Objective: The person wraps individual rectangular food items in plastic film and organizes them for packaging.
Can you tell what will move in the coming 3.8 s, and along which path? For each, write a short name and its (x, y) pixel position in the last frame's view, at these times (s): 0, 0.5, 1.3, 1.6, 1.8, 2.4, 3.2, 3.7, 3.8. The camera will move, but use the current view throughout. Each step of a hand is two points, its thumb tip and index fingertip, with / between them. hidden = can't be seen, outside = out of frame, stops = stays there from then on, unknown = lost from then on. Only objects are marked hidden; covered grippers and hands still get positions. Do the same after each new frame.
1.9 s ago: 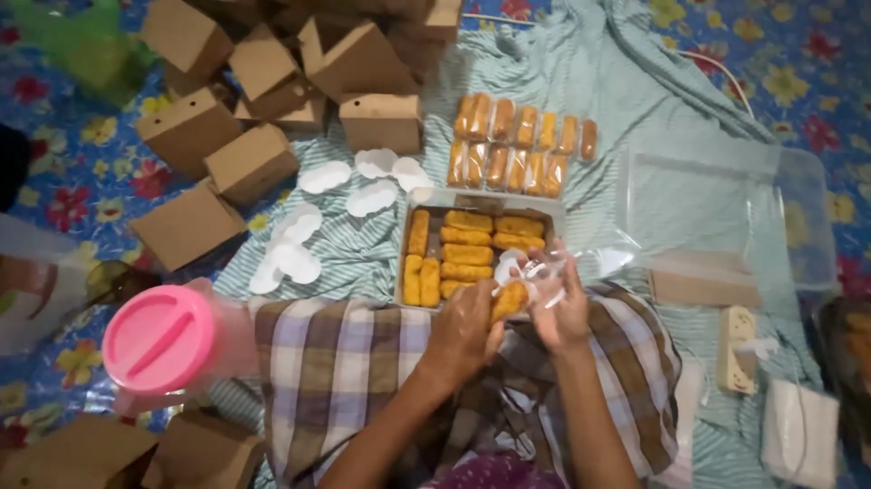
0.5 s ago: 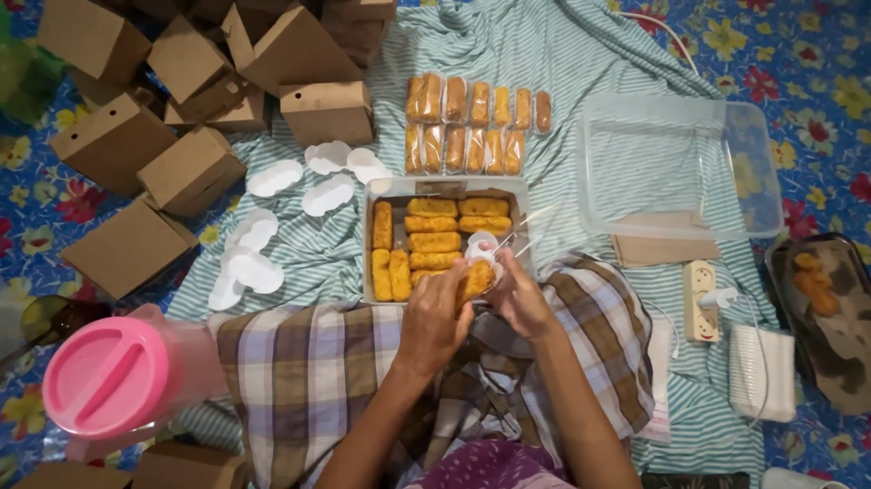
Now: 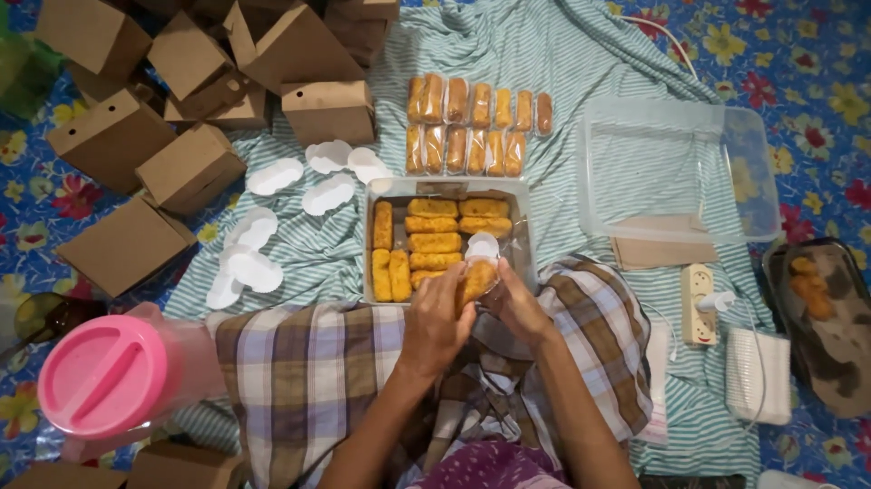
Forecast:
golden breaded roll on paper liner: (478, 280) (477, 277) (479, 280) (477, 278) (479, 280) (486, 273) (480, 262) stops
clear plastic wrapper: (494, 265) (494, 251) (489, 266) (492, 257) (496, 265) (496, 257) (487, 244) stops
left hand: (470, 303)/(464, 263) (470, 303)/(470, 270) (472, 303)/(469, 274) (471, 296)/(466, 264) (479, 305)/(469, 267) (471, 310)/(470, 289) (464, 301)/(462, 275) (468, 305)/(467, 286) (467, 303)/(466, 287)
right hand: (502, 258)/(466, 258) (519, 255)/(481, 242) (516, 251)/(485, 231) (490, 262)/(480, 244) (497, 257)/(486, 244) (503, 252)/(484, 241) (470, 257)/(463, 270) (506, 233)/(470, 221) (502, 237)/(467, 224)

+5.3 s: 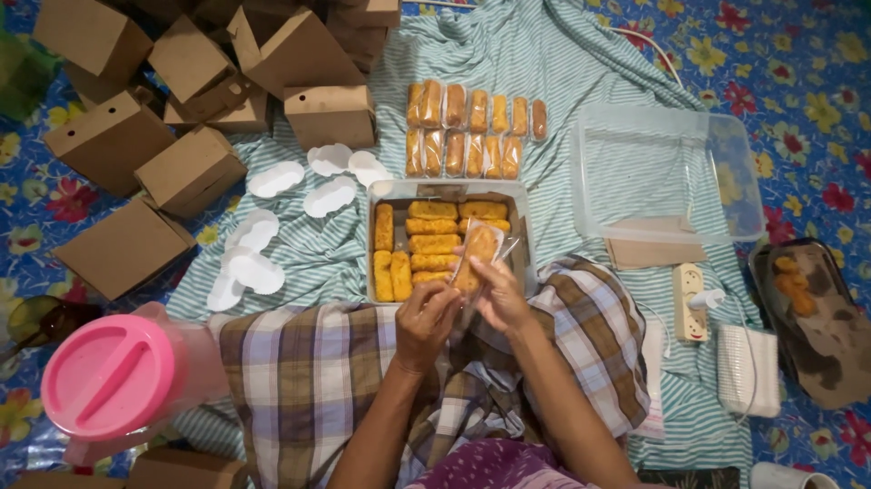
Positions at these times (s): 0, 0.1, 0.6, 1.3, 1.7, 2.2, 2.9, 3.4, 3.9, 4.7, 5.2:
golden breaded roll on paper liner: (476, 258) (481, 257) (469, 283) (463, 287) (469, 287) (466, 285) stops
clear plastic wrapper: (480, 255) (484, 254) (475, 288) (474, 288) (473, 287) (469, 282) stops
left hand: (462, 296)/(460, 294) (465, 300)/(463, 300) (453, 259)/(443, 245) (449, 264)/(451, 265) (443, 261)/(443, 265) (442, 263)/(442, 268) (436, 265)/(435, 270) (434, 260)/(434, 263) (427, 252)/(430, 257) stops
right hand: (473, 258)/(460, 247) (478, 254)/(465, 245) (471, 298)/(452, 279) (471, 293)/(453, 285) (478, 271)/(476, 267) (475, 272)/(478, 274) (474, 273)/(486, 277) (473, 269)/(483, 275) (476, 269)/(481, 273) stops

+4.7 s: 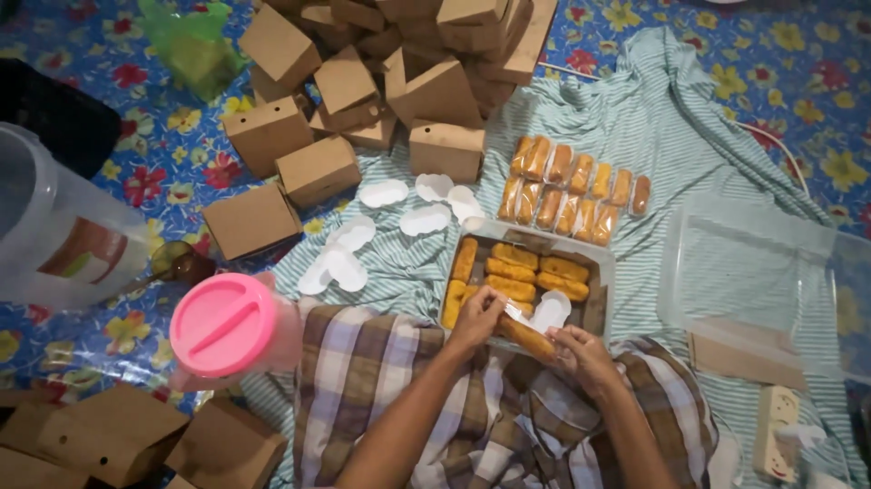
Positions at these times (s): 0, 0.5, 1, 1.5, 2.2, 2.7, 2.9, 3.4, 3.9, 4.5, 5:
golden breaded roll on paper liner: (527, 337) (527, 334) (528, 336) (529, 338) (528, 338) (528, 340) (524, 342) (526, 350) (530, 353) (532, 329) (561, 309)
clear plastic wrapper: (529, 334) (530, 331) (531, 334) (532, 335) (531, 335) (531, 337) (528, 340) (530, 349) (535, 353) (532, 336) (564, 311)
left hand: (504, 298)/(505, 301) (505, 298)/(504, 300) (507, 298)/(503, 307) (505, 303)/(506, 308) (504, 302)/(505, 302) (504, 301)/(507, 301) (505, 306)/(505, 305) (509, 308)/(510, 307) (516, 308)/(517, 305) (505, 288)/(502, 281) (556, 365)/(541, 306)
right hand: (547, 330)/(553, 338) (552, 325)/(555, 333) (558, 329)/(553, 338) (552, 334)/(559, 343) (550, 336)/(554, 330) (553, 340)/(556, 328) (549, 346)/(549, 329) (529, 312)/(520, 313) (535, 324)/(509, 340) (548, 318)/(532, 304) (564, 308)/(569, 289)

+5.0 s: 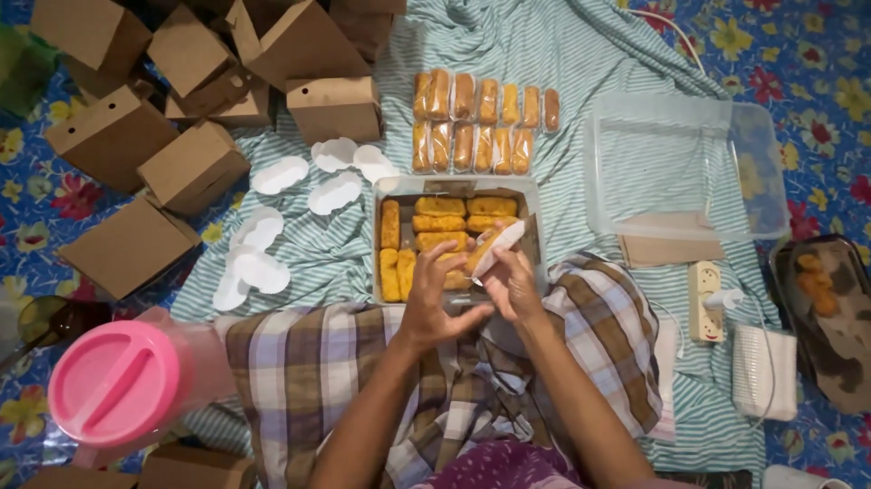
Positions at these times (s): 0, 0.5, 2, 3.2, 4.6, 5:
golden breaded roll on paper liner: (493, 250) (488, 253) (479, 258) (478, 256) (472, 256) (471, 256)
clear plastic wrapper: (495, 251) (490, 253) (481, 258) (479, 256) (474, 256) (472, 256)
left hand: (495, 311)/(467, 257) (464, 273)/(457, 258) (463, 275)/(457, 275) (467, 275)/(475, 270) stops
right hand: (495, 248)/(496, 228) (490, 251)/(484, 235) (477, 257)/(481, 240) (499, 249)/(482, 240) (495, 250)/(469, 242) (482, 245)/(460, 241)

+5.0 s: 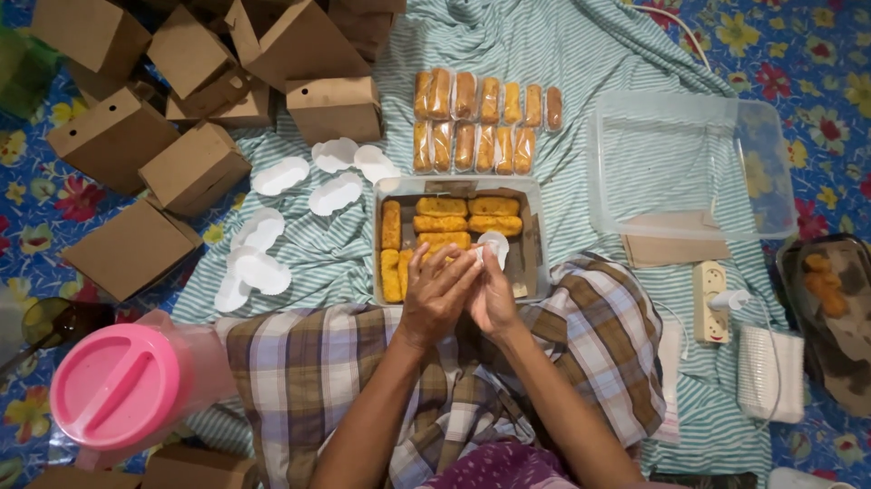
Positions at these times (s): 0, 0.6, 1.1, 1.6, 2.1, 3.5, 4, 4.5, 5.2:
golden breaded roll on paper liner: (474, 257) (489, 249) (496, 246) (493, 250) (491, 251) (487, 254) (488, 252) (486, 253) (497, 242)
clear plastic wrapper: (475, 257) (491, 249) (497, 246) (495, 250) (494, 251) (488, 254) (489, 252) (487, 253) (499, 242)
left hand: (472, 277)/(482, 266) (472, 280)/(477, 276) (473, 275)/(451, 245) (468, 271)/(463, 263) (464, 272)/(460, 265) (465, 272)/(467, 272) (465, 272)/(474, 269) (464, 274)/(476, 275) (466, 280)/(478, 276)
right hand: (486, 245)/(462, 241) (522, 233)/(486, 229) (535, 228)/(501, 225) (521, 243)/(501, 230) (480, 262)/(495, 228) (503, 247)/(486, 232) (541, 241)/(490, 232) (521, 239)/(490, 226) (542, 226)/(509, 210)

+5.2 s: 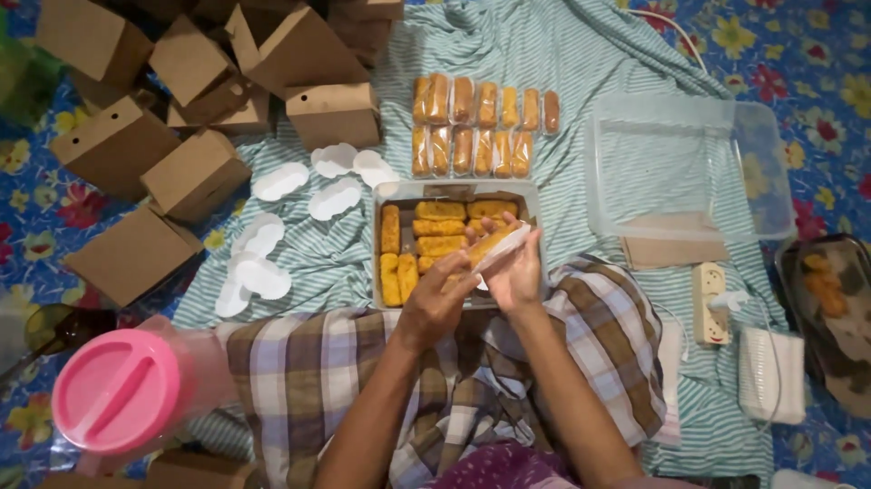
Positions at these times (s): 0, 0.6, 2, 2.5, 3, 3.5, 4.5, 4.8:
golden breaded roll on paper liner: (497, 246) (510, 255) (487, 265) (475, 258) (480, 258) (490, 267) (524, 247) (515, 238)
clear plastic wrapper: (498, 246) (511, 255) (488, 264) (478, 254) (483, 254) (492, 263) (524, 247) (512, 239)
left hand: (465, 283)/(477, 279) (491, 303)/(472, 308) (485, 293)/(474, 279) (471, 282)/(460, 269) (476, 287)/(467, 274) (483, 288)/(478, 268) (432, 259)/(439, 265) (433, 257)/(436, 259)
right hand: (541, 230)/(509, 214) (559, 230)/(522, 213) (521, 225)/(479, 215) (538, 250)/(533, 230) (490, 260)/(484, 240) (508, 244)/(479, 247) (551, 230)/(520, 225) (547, 221)/(518, 214)

